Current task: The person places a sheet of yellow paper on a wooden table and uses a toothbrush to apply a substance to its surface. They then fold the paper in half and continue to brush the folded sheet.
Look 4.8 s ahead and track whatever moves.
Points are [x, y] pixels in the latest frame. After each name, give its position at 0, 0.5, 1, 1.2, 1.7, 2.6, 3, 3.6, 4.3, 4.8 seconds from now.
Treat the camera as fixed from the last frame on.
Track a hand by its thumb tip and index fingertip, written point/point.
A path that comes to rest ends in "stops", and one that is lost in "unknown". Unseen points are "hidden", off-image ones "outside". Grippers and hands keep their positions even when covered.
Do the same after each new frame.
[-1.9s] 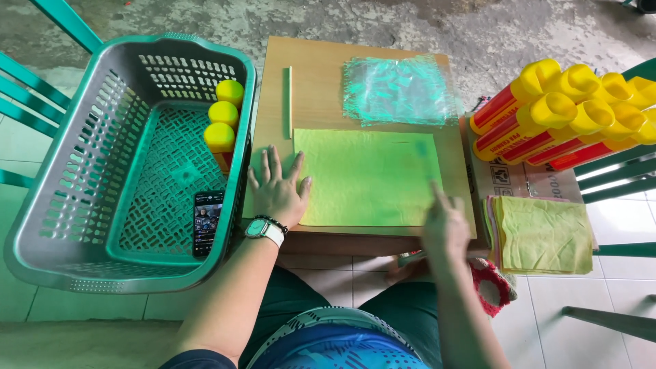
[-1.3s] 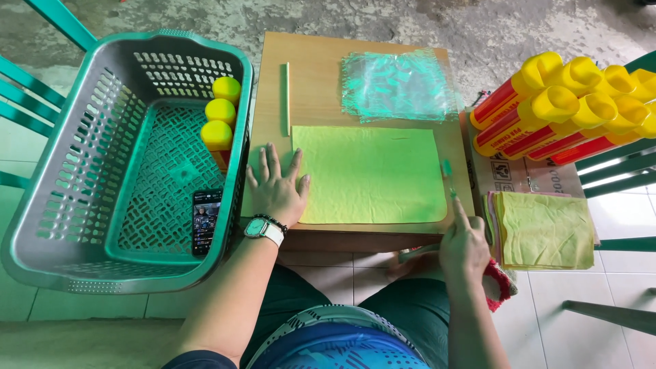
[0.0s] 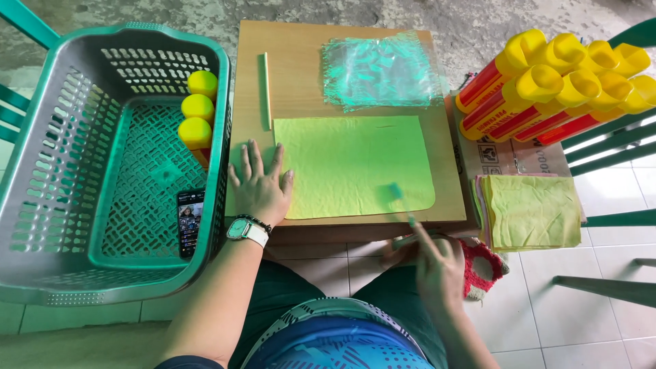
green toothbrush: [413, 222] [427, 233] [413, 214] [446, 212] [438, 202] [442, 154] [436, 145] [414, 140] [366, 142] [327, 140]
right hand: [424, 250]/[418, 222] [439, 260]/[433, 236] [422, 240]/[414, 215] [451, 240]/[448, 215] [446, 225]/[439, 204] [449, 164]/[449, 156] [446, 155]/[443, 147] [421, 150]/[418, 141] [377, 153]/[371, 142] [341, 144]/[334, 138]

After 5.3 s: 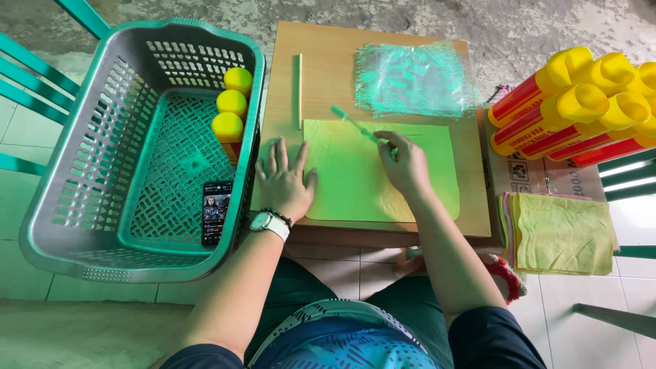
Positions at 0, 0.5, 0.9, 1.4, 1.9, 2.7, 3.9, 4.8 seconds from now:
green toothbrush: [371, 136] [353, 187] [368, 184] [380, 192] [392, 207] [409, 189] [439, 207] [470, 211]
right hand: [381, 149]/[377, 136] [368, 196]/[358, 185] [382, 195]/[374, 184] [395, 201]/[386, 192] [407, 210]/[398, 204] [425, 195]/[417, 187] [454, 209]/[446, 204] [490, 215]/[476, 207]

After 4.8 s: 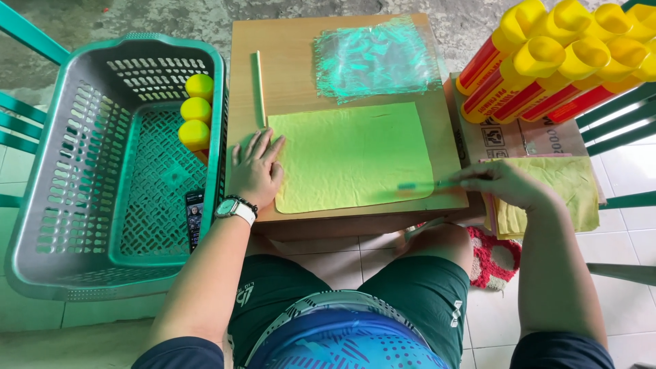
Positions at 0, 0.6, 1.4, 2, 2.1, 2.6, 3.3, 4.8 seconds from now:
green toothbrush: [444, 184] [380, 154] [443, 163] [350, 161] [392, 153] [332, 153] [406, 141] [360, 169]
right hand: [463, 185]/[450, 180] [391, 175]/[379, 153] [449, 188]/[444, 165] [364, 183]/[352, 162] [401, 177]/[393, 153] [346, 177]/[334, 154] [416, 163]/[409, 143] [373, 191]/[362, 169]

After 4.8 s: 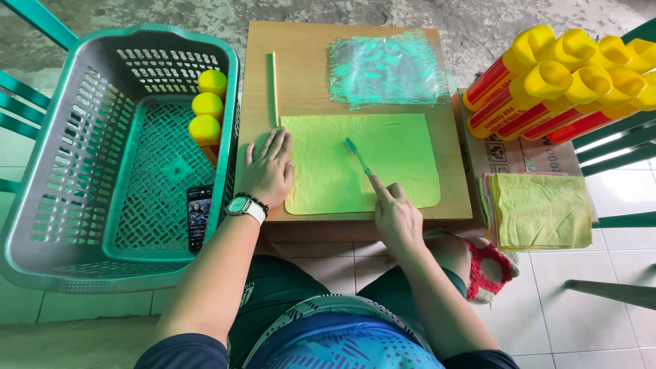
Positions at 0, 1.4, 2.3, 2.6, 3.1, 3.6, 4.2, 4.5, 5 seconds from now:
green toothbrush: [370, 175] [443, 196] [454, 204] [391, 215] [437, 211] [451, 230] [426, 210] [462, 202] [342, 184]
right hand: [382, 198]/[372, 175] [443, 225]/[444, 197] [455, 235]/[457, 208] [402, 246]/[394, 217] [441, 243]/[438, 214] [457, 259]/[455, 232] [430, 240]/[424, 212] [461, 231]/[462, 204] [353, 200]/[344, 184]

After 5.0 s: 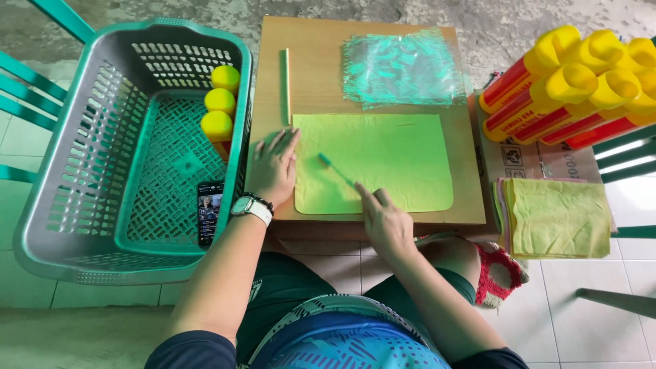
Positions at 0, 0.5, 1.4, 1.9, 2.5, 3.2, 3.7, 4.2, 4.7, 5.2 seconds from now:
yellow sheet: [371, 164] [371, 164] [371, 164] [371, 164] [374, 163] [378, 163] [380, 163] [380, 162] [386, 162] [409, 163]
green toothbrush: [354, 186] [356, 150] [460, 157] [461, 159] [461, 154] stops
left hand: [292, 155]/[300, 129] [278, 149]/[284, 123] [290, 149]/[287, 138] [290, 152]/[294, 138] [293, 156]/[305, 138] [296, 124]/[308, 115] [297, 116]/[313, 108] [307, 116]/[314, 108] [310, 108]/[319, 94] [385, 92]/[393, 74]
right hand: [365, 202]/[355, 185] [365, 173]/[361, 152] [464, 175]/[466, 162] [453, 175]/[469, 156] [292, 228]/[293, 209] [304, 227]/[299, 214] [295, 230]/[297, 212] [297, 229]/[301, 220] [319, 212]/[323, 208] [421, 199]/[414, 179]

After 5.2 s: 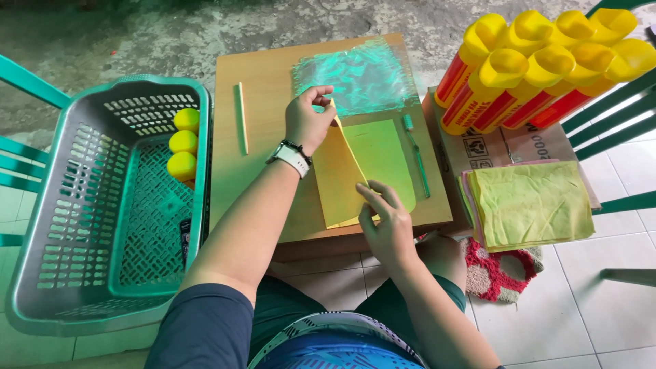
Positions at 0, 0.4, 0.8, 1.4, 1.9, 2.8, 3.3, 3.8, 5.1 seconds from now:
yellow sheet: [357, 174] [373, 173] [375, 170] [369, 172] stops
green toothbrush: [417, 155] [417, 155] [417, 155] [417, 155] [417, 155] [425, 155] [353, 161] [420, 154] [411, 179]
left hand: [326, 109]/[330, 91] [362, 113]/[367, 96] [350, 133]/[356, 120] [355, 206]/[339, 159] [353, 215]/[334, 152] [329, 152]/[332, 134] [329, 152]/[328, 134] [326, 157]/[328, 135] [338, 176]/[331, 146]
right hand: [368, 208]/[356, 190] [397, 206]/[392, 184] [403, 202]/[403, 187] [405, 203]/[407, 191] [397, 185]/[401, 175] [428, 160]/[430, 155] [359, 171]/[353, 156] [420, 167]/[419, 150] [412, 200]/[408, 175]

